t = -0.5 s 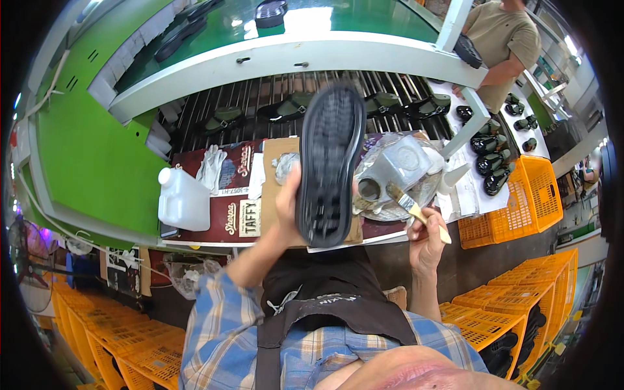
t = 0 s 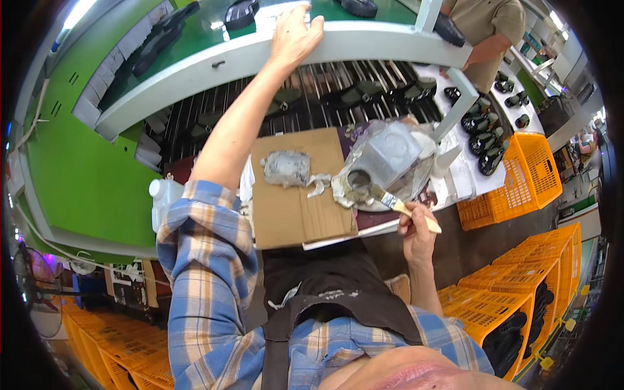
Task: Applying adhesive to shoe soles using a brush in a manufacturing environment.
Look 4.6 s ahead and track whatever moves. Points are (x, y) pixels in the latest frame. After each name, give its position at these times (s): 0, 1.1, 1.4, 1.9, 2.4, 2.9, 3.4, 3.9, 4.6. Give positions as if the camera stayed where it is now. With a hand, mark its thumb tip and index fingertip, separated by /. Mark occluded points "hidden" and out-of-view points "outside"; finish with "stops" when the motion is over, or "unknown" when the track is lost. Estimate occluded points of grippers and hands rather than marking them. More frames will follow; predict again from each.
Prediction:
wooden-handled glue brush: (403, 208) (375, 178) (378, 171) (373, 156) (377, 157) (377, 157) (377, 157) (377, 157) hidden
left hand: (314, 14)/(298, 1) (259, 72)/(236, 34) unknown
right hand: (418, 208)/(409, 204) (373, 176)/(375, 174) (375, 167)/(376, 170) (366, 175)/(383, 153) (312, 269)/(315, 262) (315, 270)/(319, 263) (347, 260)/(350, 258) (389, 279)/(392, 279) (441, 293)/(440, 296)

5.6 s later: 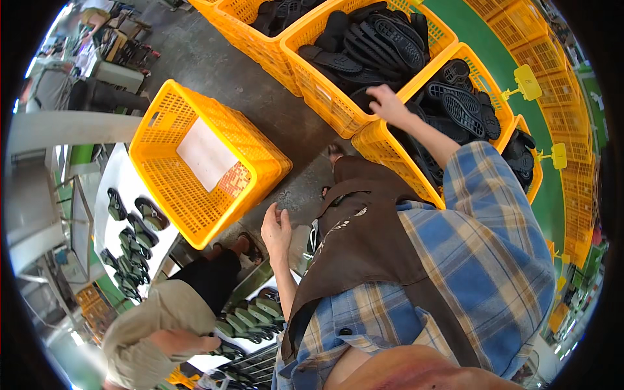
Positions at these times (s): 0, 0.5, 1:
left hand: (285, 212)/(276, 205) (272, 163)/(266, 153) (331, 21)/(329, 7)
right hand: (373, 104)/(369, 92) (373, 53)/(382, 31) (384, 29)/(386, 16)

